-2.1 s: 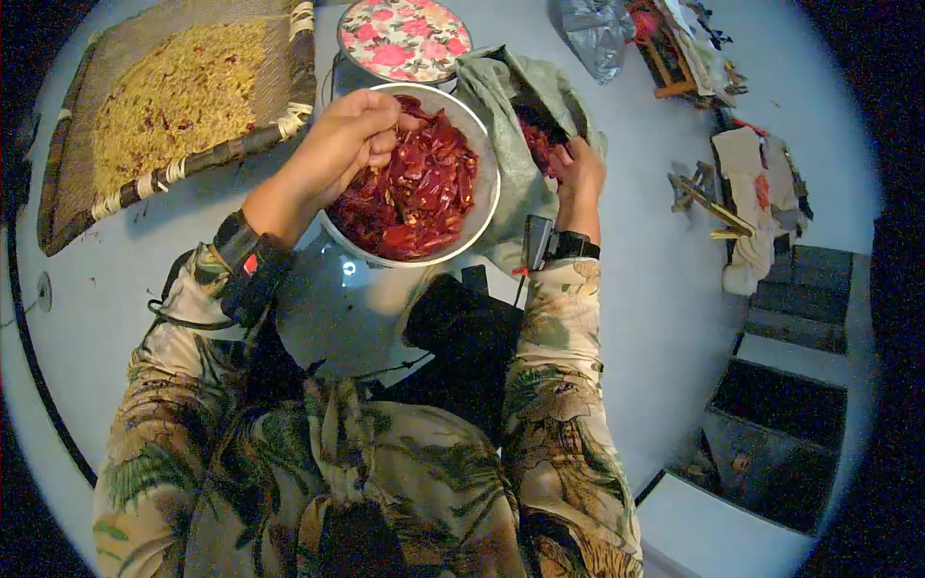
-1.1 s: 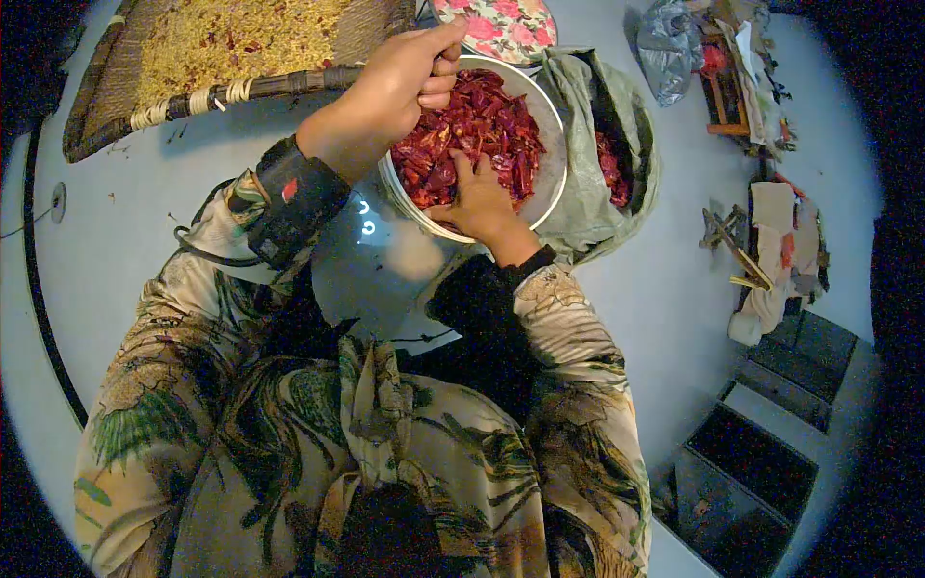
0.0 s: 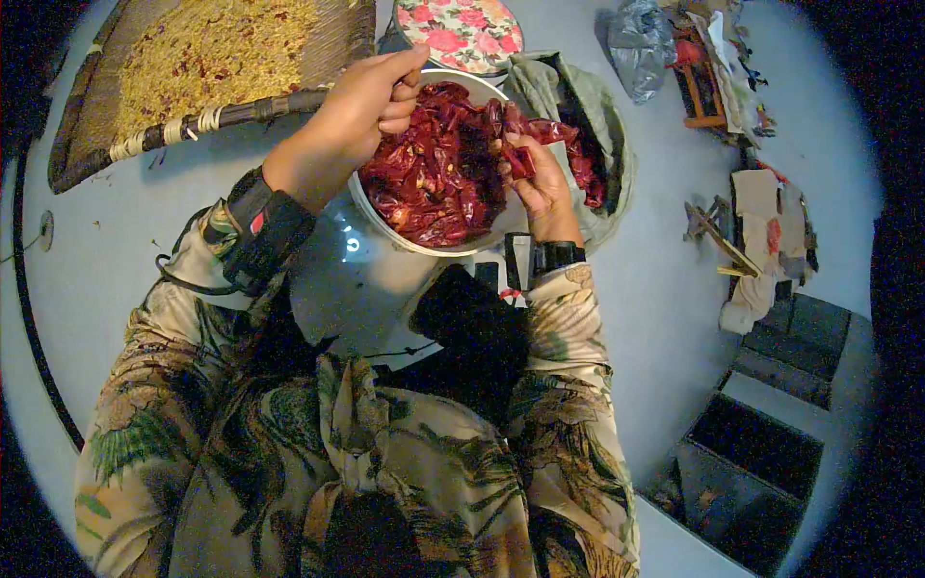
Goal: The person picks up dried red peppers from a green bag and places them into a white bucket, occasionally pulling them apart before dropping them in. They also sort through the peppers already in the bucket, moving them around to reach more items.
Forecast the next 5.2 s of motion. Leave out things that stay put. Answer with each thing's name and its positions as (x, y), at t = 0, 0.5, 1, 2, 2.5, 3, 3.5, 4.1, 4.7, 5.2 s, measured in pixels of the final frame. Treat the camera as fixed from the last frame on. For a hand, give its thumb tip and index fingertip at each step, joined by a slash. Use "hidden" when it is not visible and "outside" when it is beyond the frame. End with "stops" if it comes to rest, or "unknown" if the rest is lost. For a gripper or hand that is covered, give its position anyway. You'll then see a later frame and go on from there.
handful of dried red peppers: (517, 142) (602, 150) (576, 150) hidden hidden hidden hidden hidden hidden hidden
handful of dried red peppers: hidden hidden hidden hidden hidden (427, 152) (486, 139) (529, 126) (596, 165) (584, 155)
left hand: (426, 51)/(406, 76) (430, 59)/(413, 80) (434, 59)/(413, 84) (393, 26)/(375, 55) (405, 28)/(393, 53) (411, 30)/(400, 56) (420, 35)/(410, 61) (428, 46)/(411, 69) (441, 51)/(424, 77) (440, 51)/(426, 75)
right hand: (513, 135)/(505, 128) (596, 154)/(617, 135) (590, 140)/(581, 140) (418, 147)/(451, 109) (394, 165)/(402, 116) (420, 163)/(420, 131) (494, 126)/(492, 108) (550, 112)/(540, 95) (631, 164)/(612, 156) (552, 152)/(556, 142)

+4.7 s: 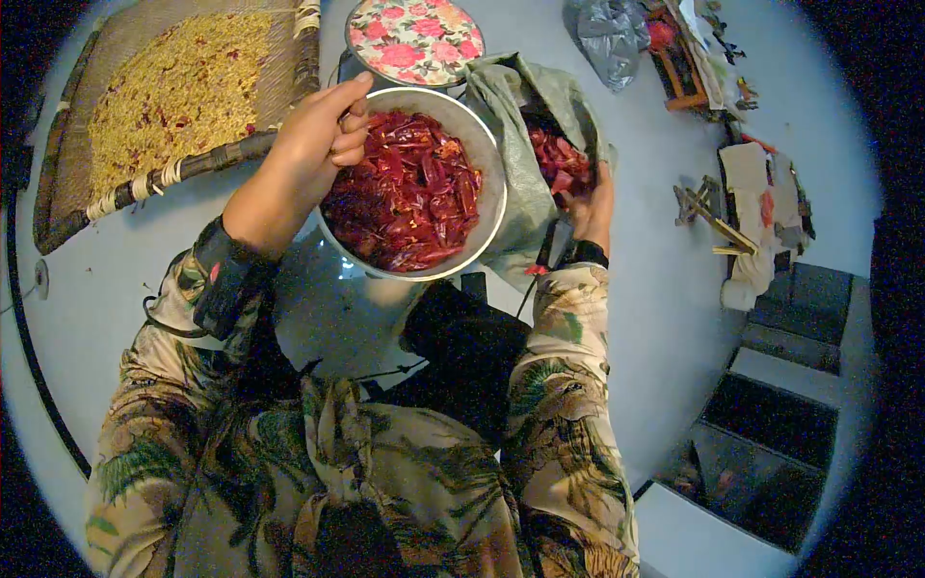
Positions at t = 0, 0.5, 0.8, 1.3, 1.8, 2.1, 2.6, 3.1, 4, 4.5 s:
left hand: (365, 79)/(353, 110) (365, 80)/(354, 107) (358, 77)/(349, 106) (349, 74)/(340, 105) (346, 76)/(335, 106) (344, 77)/(333, 107) (333, 82)/(319, 112) (336, 79)/(323, 109) (344, 73)/(333, 104) (342, 76)/(331, 106)
right hand: (602, 159)/(582, 153) (519, 156)/(523, 145) (540, 170)/(553, 159) (513, 185)/(517, 175) (537, 168)/(544, 153) (504, 180)/(511, 154) (506, 202)/(524, 182) (445, 153)/(450, 135) (435, 163)/(443, 145) (433, 146)/(429, 133)

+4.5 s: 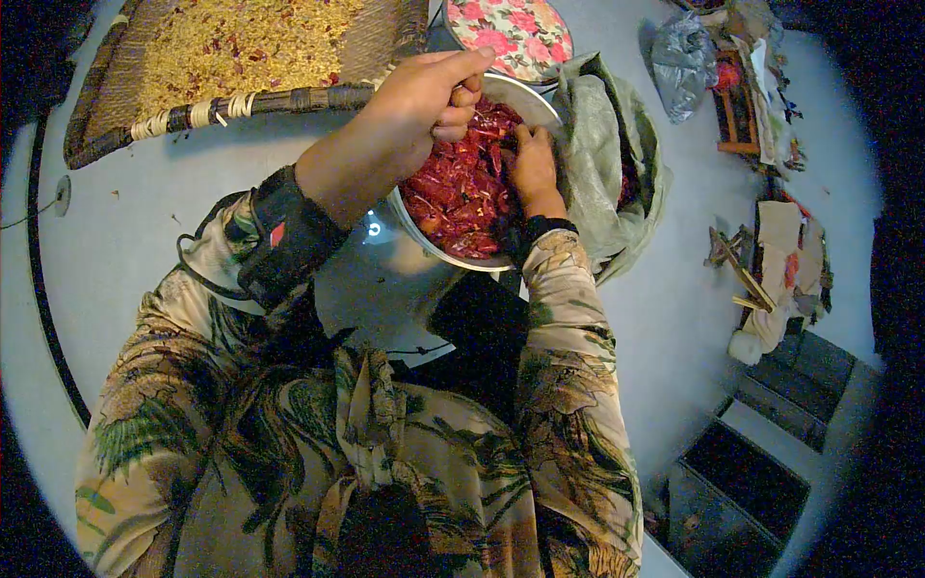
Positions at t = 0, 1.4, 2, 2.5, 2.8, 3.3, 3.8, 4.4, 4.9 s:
handful of dried red peppers: hidden hidden hidden hidden hidden hidden hidden (474, 193) (529, 164)
left hand: (490, 54)/(470, 81) (529, 127)/(508, 146) (529, 135)/(522, 142) (494, 94)/(489, 116) (491, 91)/(479, 107) (488, 84)/(473, 104) stops
right hand: (517, 142)/(515, 127) (553, 152)/(544, 151) (550, 162)/(542, 147) (654, 181)/(665, 177) (502, 190)/(530, 164) (450, 200)/(495, 160) (432, 227)/(472, 164) (448, 218)/(464, 175) (520, 164)/(521, 148)

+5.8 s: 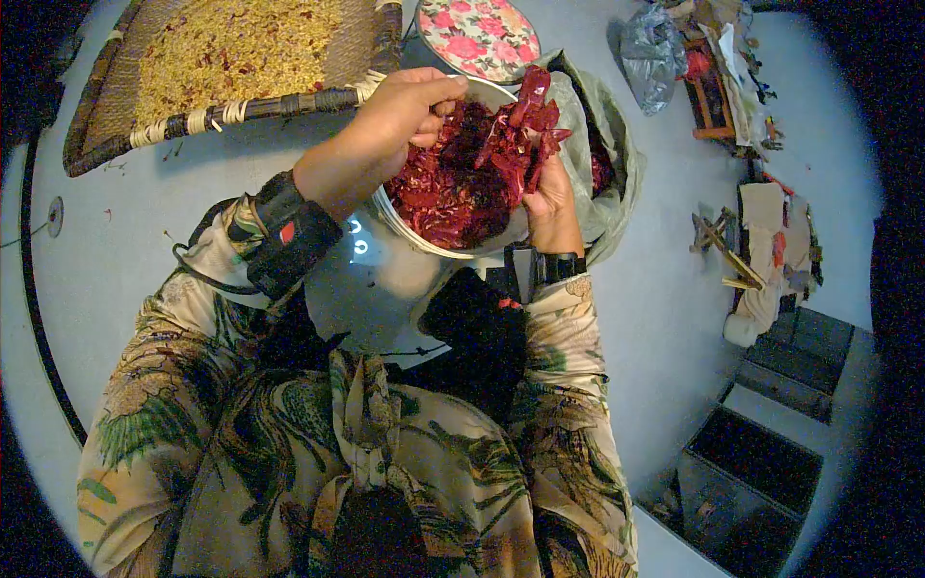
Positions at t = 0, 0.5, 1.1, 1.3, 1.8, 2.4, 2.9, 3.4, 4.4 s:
handful of dried red peppers: (523, 133) (534, 125) (619, 166) (601, 167) (590, 163) hidden hidden hidden hidden
left hand: (462, 80)/(451, 94) (466, 84)/(456, 96) (477, 92)/(469, 102) (483, 96)/(476, 105) (470, 89)/(462, 100) (456, 65)/(446, 81) (431, 51)/(421, 67) (442, 43)/(429, 61) (457, 54)/(447, 68)
right hand: (529, 129)/(514, 114) (536, 122)/(523, 109) (619, 158)/(626, 155) (603, 164)/(609, 160) (555, 183)/(560, 194) (548, 134)/(546, 129) (453, 139)/(491, 120) (451, 174)/(460, 148) (413, 179)/(416, 130)

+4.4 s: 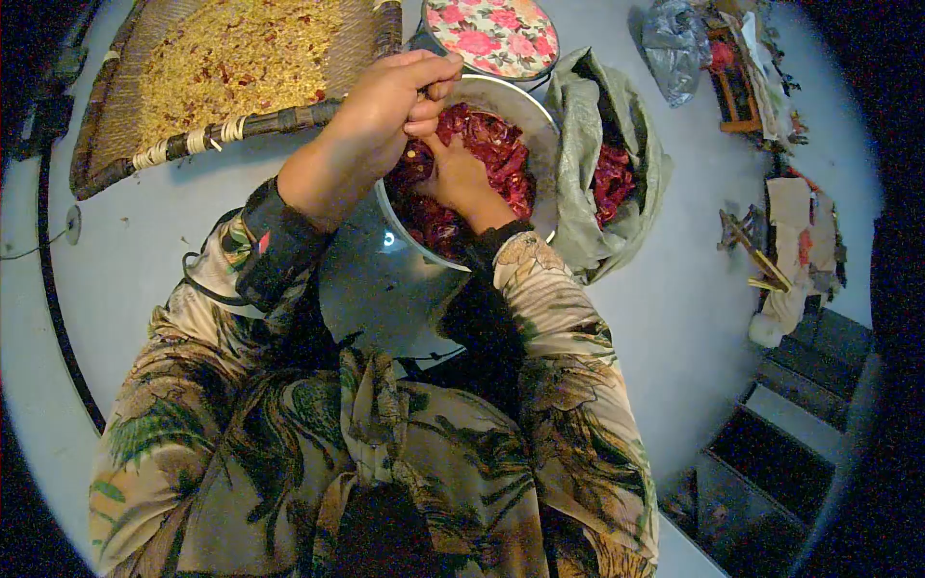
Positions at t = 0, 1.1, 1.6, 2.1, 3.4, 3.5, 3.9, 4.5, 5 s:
handful of dried red peppers: (442, 165) (532, 147) (646, 160) (621, 186) (607, 195) stops
left hand: (453, 59)/(443, 77) (457, 72)/(447, 90) (467, 86)/(460, 97) (471, 92)/(466, 101) (459, 86)/(445, 101) (457, 86)/(444, 101) (456, 85)/(451, 95) (459, 83)/(447, 99) (455, 83)/(439, 100)
right hand: (423, 187)/(425, 135) (520, 148)/(526, 125) (646, 145)/(654, 130) (653, 184)/(663, 175) (446, 228)/(465, 171) (457, 224)/(471, 169) (497, 230)/(511, 191) (458, 246)/(462, 207) (500, 176)/(519, 151)

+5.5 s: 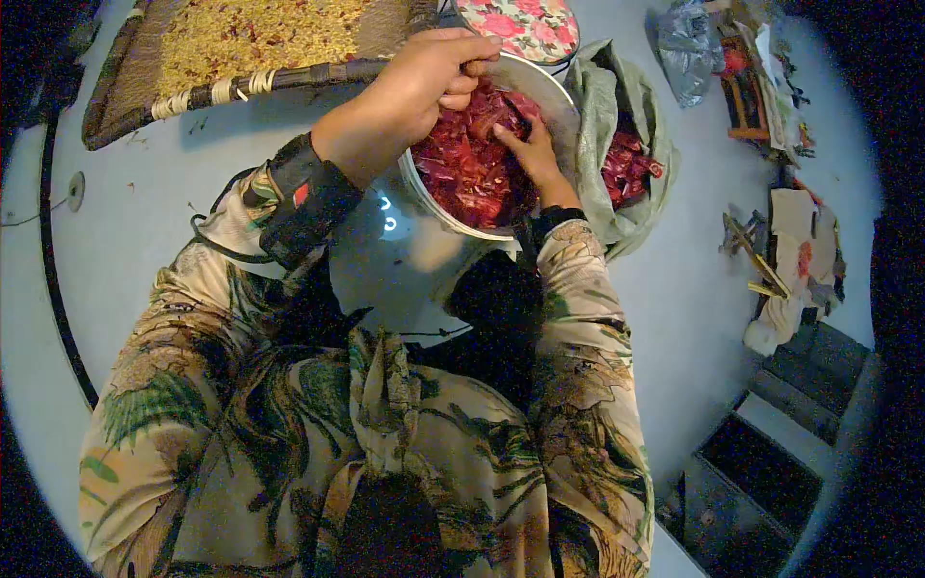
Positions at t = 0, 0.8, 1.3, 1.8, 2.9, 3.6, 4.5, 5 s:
green woven bag: (623, 147) (623, 147) (623, 147) (623, 147) (623, 147) (623, 147) (623, 147) (641, 153)
handful of dried red peppers: hidden hidden (470, 157) (481, 147) (604, 135) (639, 164) (637, 163) (649, 168)
left hand: (495, 41)/(479, 55) (498, 41)/(484, 54) (505, 48)/(492, 60) (505, 47)/(491, 59) (517, 57)/(510, 65) (521, 63)/(512, 74) stops
right hand: (495, 130)/(525, 110) (443, 177)/(475, 116) (445, 175)/(460, 113) (467, 154)/(474, 120) (602, 131)/(595, 124) (660, 167)/(657, 157) (621, 173)/(630, 169) (588, 148)/(597, 143)

